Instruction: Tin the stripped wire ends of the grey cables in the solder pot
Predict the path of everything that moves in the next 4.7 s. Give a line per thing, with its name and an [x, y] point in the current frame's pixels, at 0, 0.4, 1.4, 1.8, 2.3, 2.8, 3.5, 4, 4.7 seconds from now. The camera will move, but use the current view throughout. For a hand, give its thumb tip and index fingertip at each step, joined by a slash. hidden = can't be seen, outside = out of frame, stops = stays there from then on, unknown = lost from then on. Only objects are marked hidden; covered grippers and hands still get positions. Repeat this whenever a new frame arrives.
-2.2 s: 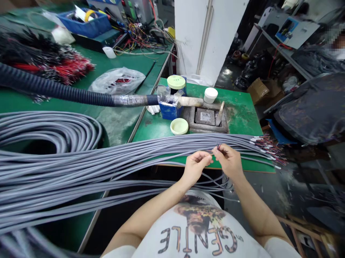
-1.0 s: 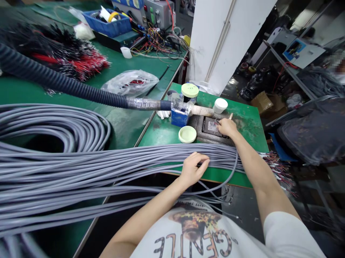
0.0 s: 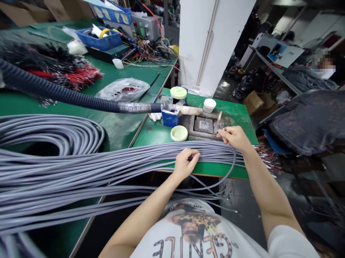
grey cable with stripped wire ends: [230, 173] [234, 178] hidden hidden hidden hidden hidden hidden hidden
grey cable with stripped wire ends: hidden hidden hidden [220, 159] [242, 200] [232, 200] [232, 204] [230, 206] [224, 185]
left hand: [198, 155]/[200, 156] [198, 155]/[199, 155] [210, 162]/[212, 158] [216, 157]/[217, 154] [226, 178]/[227, 171] [219, 152]/[215, 151] [219, 152]/[217, 151] [219, 150]/[213, 152] [216, 158]/[214, 158]
right hand: [219, 131]/[221, 141] [224, 139]/[221, 147] [260, 204]/[260, 200] [235, 167]/[228, 159] [244, 175]/[238, 180] [229, 178]/[224, 184] [223, 172]/[218, 169] [222, 173]/[218, 169] [218, 159]/[214, 157]

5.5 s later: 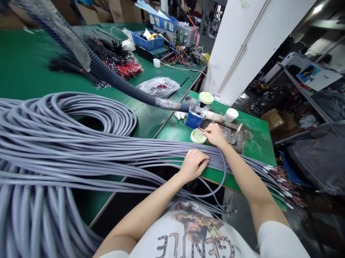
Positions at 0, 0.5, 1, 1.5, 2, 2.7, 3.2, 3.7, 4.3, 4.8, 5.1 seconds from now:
grey cable with stripped wire ends: [222, 184] [221, 183] [227, 181] [227, 182] [229, 182] [221, 182] [228, 180] [227, 180] [226, 183] [233, 191] [234, 195]
right hand: [203, 133]/[203, 135] [204, 132]/[204, 134] [229, 132]/[229, 135] [227, 134]/[227, 136] [226, 131]/[225, 133] [201, 133]/[201, 134] [228, 132]/[229, 133] [227, 133]/[227, 135] [230, 134]/[229, 135] [235, 154]/[234, 159] [233, 158]/[231, 162]

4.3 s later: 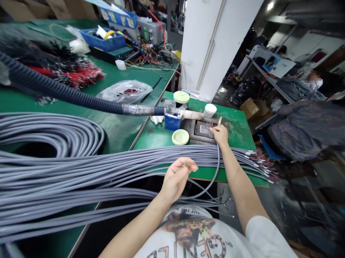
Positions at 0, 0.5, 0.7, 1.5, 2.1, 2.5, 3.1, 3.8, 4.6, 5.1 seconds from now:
grey cable with stripped wire ends: [215, 177] [219, 184] [220, 188] [216, 190] [215, 197] [213, 195] [208, 192] [216, 168] [209, 164] [211, 157]
left hand: [187, 168]/[192, 164] [213, 157]/[210, 149] [213, 156]/[211, 152] [212, 166]/[213, 164] [212, 168]/[213, 168] [210, 170]/[211, 169] [197, 156]/[199, 155] [174, 159]/[173, 151] stops
right hand: [211, 129]/[211, 130] [216, 148]/[216, 154] [215, 153]/[213, 157] [215, 163]/[211, 156] [214, 166]/[211, 161] [211, 157]/[209, 161] [206, 171]/[198, 167] [193, 123]/[190, 124] [186, 121]/[186, 124] [213, 117]/[213, 119]

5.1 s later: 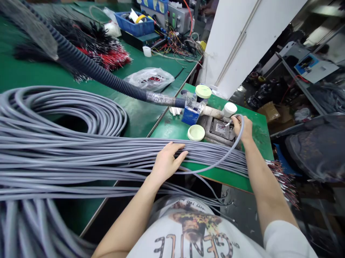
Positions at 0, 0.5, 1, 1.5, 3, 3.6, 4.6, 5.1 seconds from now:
grey cable with stripped wire ends: [224, 158] [224, 157] [232, 195] [230, 205] [234, 215] hidden hidden hidden
grey cable with stripped wire ends: hidden hidden hidden hidden hidden hidden [244, 182] [230, 176]
left hand: [187, 153]/[186, 146] [186, 152]/[186, 146] [215, 163]/[219, 160] [218, 165]/[221, 172] [224, 170]/[221, 176] [240, 181]/[241, 177] [232, 174]/[230, 172] [221, 161]/[218, 160]
right hand: [233, 117]/[232, 120] [231, 119]/[230, 121] [223, 174]/[222, 169] [222, 188]/[223, 183] [224, 197]/[224, 192] [260, 234]/[255, 221] [242, 184]/[234, 177] [227, 179]/[220, 173]

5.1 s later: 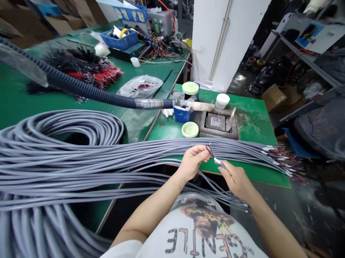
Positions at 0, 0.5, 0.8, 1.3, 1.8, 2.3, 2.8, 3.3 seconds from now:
grey cable with stripped wire ends: [223, 166] [228, 163] [225, 158] [221, 155] [219, 157] [218, 155] [214, 146] [206, 145]
left hand: [210, 151]/[209, 152] [214, 152]/[212, 154] [211, 149]/[210, 150] [212, 153]/[213, 152] [208, 148]/[209, 148] [214, 158]/[214, 157] [205, 150]/[204, 151] [199, 147]/[198, 148]
right hand: [221, 169]/[215, 164] [219, 163]/[217, 151] [218, 157]/[214, 149] [218, 155]/[213, 153] [216, 158]/[212, 154] [215, 154]/[210, 153] [210, 150]/[210, 151] [204, 146]/[206, 144]

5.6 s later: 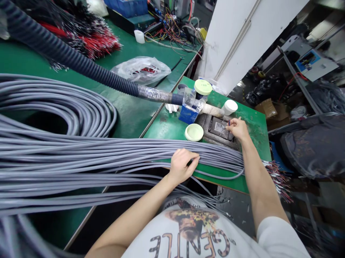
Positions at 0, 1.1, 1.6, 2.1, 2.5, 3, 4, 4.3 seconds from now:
grey cable with stripped wire ends: [227, 178] [221, 176] [225, 177] [228, 178] [228, 197] [220, 152] [220, 191] [217, 188]
left hand: [197, 159]/[199, 158] [197, 158]/[199, 158] [197, 158]/[199, 158] [197, 158]/[199, 158] [208, 153]/[206, 145] [214, 161]/[217, 160] [222, 177]/[222, 182] [217, 177]/[217, 179]
right hand: [225, 126]/[228, 126] [205, 126]/[206, 125] unknown

